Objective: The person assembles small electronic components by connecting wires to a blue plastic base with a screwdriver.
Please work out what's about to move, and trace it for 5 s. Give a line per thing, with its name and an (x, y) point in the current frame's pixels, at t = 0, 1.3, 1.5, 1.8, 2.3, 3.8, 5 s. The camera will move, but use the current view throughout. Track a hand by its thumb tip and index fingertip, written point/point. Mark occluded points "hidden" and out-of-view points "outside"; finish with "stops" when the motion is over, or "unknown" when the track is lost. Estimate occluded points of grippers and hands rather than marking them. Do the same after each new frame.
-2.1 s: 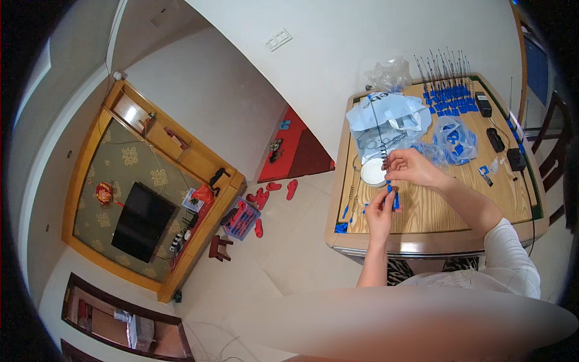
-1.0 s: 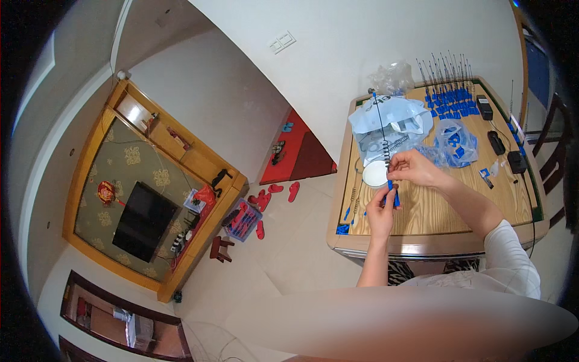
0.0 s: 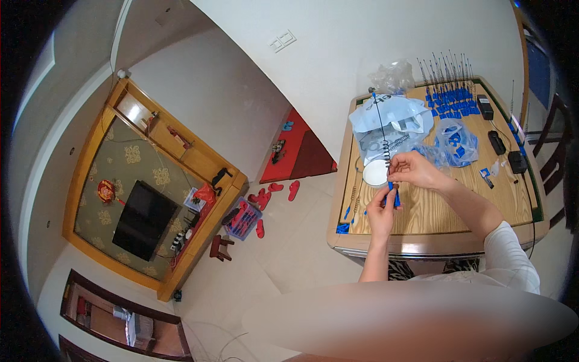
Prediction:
coiled wire antenna with blue plastic base: (386, 154) (387, 157) (389, 159) (393, 167) (398, 167) (405, 182) (408, 193)
left hand: (393, 191)/(395, 186) (394, 192)/(396, 187) (396, 194)/(398, 189) (400, 196)/(401, 192) (403, 198)/(405, 194) (410, 206)/(409, 202) (404, 171)/(408, 176)
right hand: (391, 179)/(392, 175) (392, 181)/(393, 178) (395, 184)/(397, 181) (401, 189)/(402, 186) (404, 189)/(405, 186) (409, 199)/(411, 196) (411, 205)/(412, 201)

